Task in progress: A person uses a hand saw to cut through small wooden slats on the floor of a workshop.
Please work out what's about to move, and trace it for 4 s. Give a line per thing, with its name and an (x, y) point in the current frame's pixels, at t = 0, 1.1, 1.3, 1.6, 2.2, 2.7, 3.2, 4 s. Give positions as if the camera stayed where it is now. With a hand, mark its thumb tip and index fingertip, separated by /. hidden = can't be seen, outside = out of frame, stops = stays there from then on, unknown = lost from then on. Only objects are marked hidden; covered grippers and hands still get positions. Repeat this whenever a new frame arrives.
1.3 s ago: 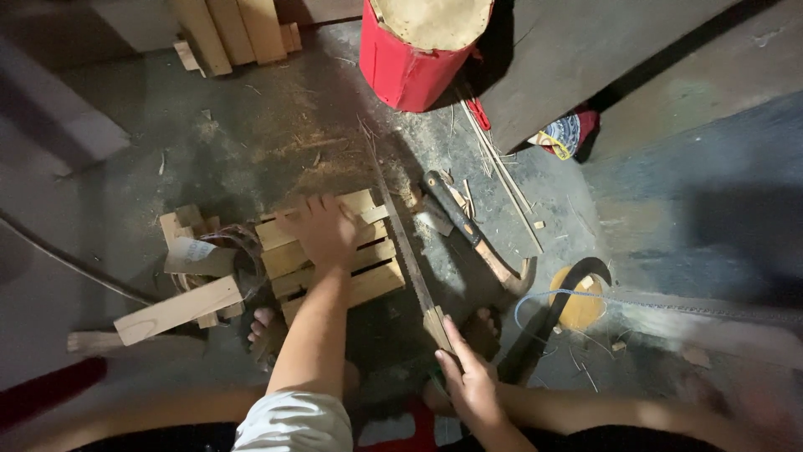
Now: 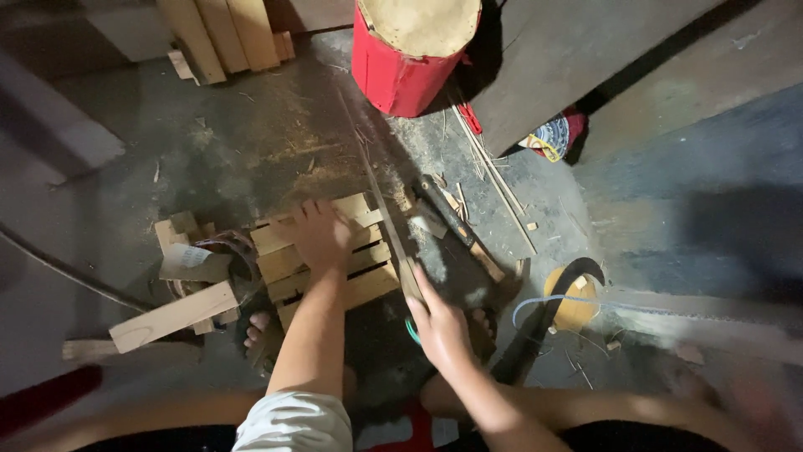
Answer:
hand saw: (388, 220) (392, 229) (381, 201) (405, 261) (380, 196) (401, 249) (403, 263) (380, 268)
right hand: (414, 307)/(420, 273) (424, 316)/(428, 282) (409, 286)/(414, 253) (441, 357)/(445, 322) (408, 280)/(412, 248) (434, 341)/(438, 305) (432, 358)/(439, 319) (378, 423)/(369, 358)

